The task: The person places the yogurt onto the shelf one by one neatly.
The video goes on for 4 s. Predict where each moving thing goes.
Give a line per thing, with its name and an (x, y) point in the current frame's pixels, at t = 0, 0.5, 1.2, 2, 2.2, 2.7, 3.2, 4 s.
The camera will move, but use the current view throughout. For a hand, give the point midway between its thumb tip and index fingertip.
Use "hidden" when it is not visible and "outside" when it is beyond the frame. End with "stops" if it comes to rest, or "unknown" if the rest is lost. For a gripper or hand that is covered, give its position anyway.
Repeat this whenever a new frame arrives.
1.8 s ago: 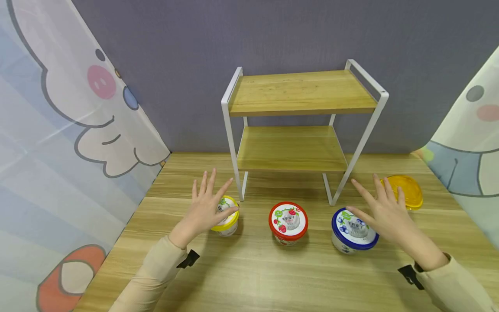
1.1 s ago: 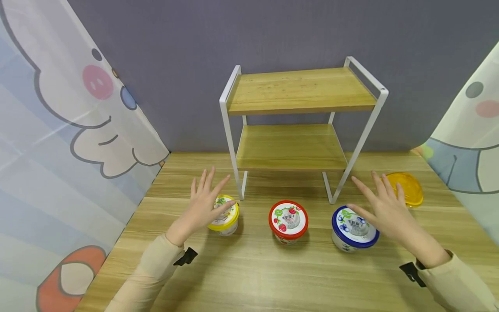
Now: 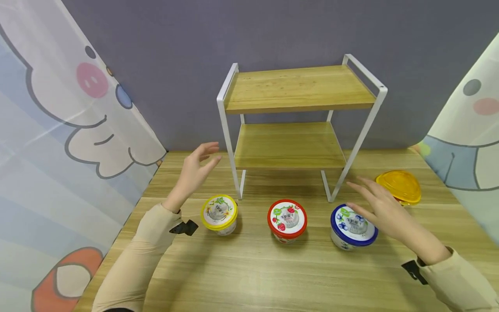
yogurt tub with blue lid: (352, 228) (352, 228) (352, 228) (352, 228) (352, 228) (350, 227) (348, 223) (339, 202)
left hand: (217, 150) (222, 135) (226, 137) stops
right hand: (352, 198) (352, 200) (350, 203) (344, 222) (343, 225) (344, 229) (343, 223) (332, 202)

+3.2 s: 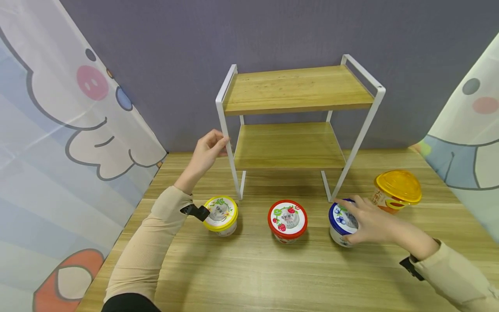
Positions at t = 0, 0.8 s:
yogurt tub with blue lid: (348, 224) (338, 203)
right hand: (342, 224) (332, 202)

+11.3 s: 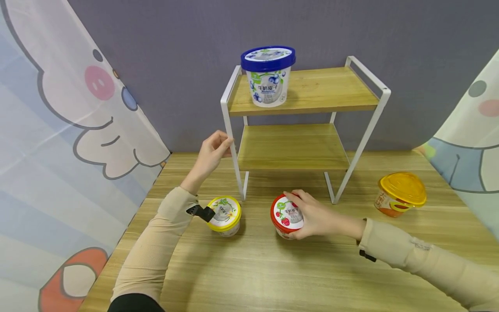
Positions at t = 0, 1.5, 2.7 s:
yogurt tub with red lid: (290, 216) (322, 155) (350, 80)
right hand: (288, 217) (322, 144) (360, 48)

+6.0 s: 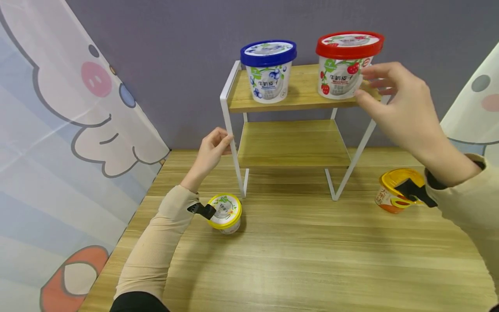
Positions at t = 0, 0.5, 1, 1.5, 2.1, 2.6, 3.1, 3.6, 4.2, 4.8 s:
right hand: (366, 77) (321, 130) (299, 153) (279, 172) (292, 176) (318, 174) (349, 172) (380, 169) (399, 169) (404, 174)

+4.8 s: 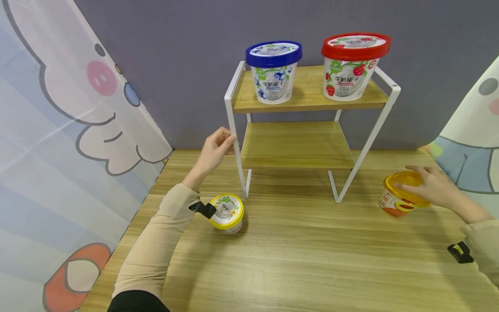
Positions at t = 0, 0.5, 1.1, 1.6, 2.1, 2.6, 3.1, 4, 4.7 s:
orange yogurt tub with orange lid: (405, 194) (404, 194) (405, 194) (402, 195) (394, 197) (382, 205) (366, 203) (327, 188) (298, 165)
right hand: (409, 177) (406, 183) (407, 185) (403, 186) (394, 190) (382, 201) (363, 200) (322, 183) (290, 157)

